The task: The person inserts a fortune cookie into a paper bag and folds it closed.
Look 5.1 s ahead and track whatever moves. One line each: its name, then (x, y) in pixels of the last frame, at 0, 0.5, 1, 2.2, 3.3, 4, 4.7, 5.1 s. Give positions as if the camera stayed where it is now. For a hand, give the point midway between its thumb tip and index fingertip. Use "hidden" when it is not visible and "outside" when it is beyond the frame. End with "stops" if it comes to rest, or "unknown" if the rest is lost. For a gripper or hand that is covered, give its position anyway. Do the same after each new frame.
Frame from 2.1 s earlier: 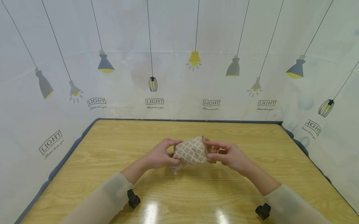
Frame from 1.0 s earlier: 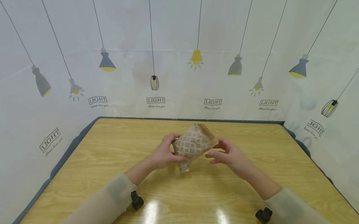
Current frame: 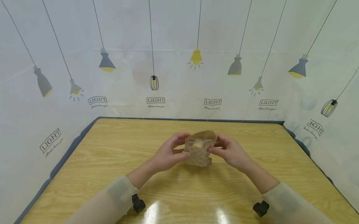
patterned brown paper bag: (200, 149) (196, 150) (196, 151) (195, 151) (195, 152) (194, 154) stops

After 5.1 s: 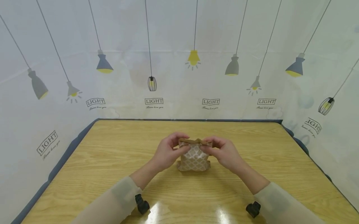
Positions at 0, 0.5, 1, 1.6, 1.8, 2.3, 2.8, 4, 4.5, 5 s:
patterned brown paper bag: (194, 156) (194, 158) (193, 162) (195, 164) (194, 165) (194, 167) (194, 166) stops
left hand: (189, 141) (187, 141) (186, 141) (187, 143) (187, 144) (184, 147) (187, 147) (189, 141) (187, 142) (184, 145)

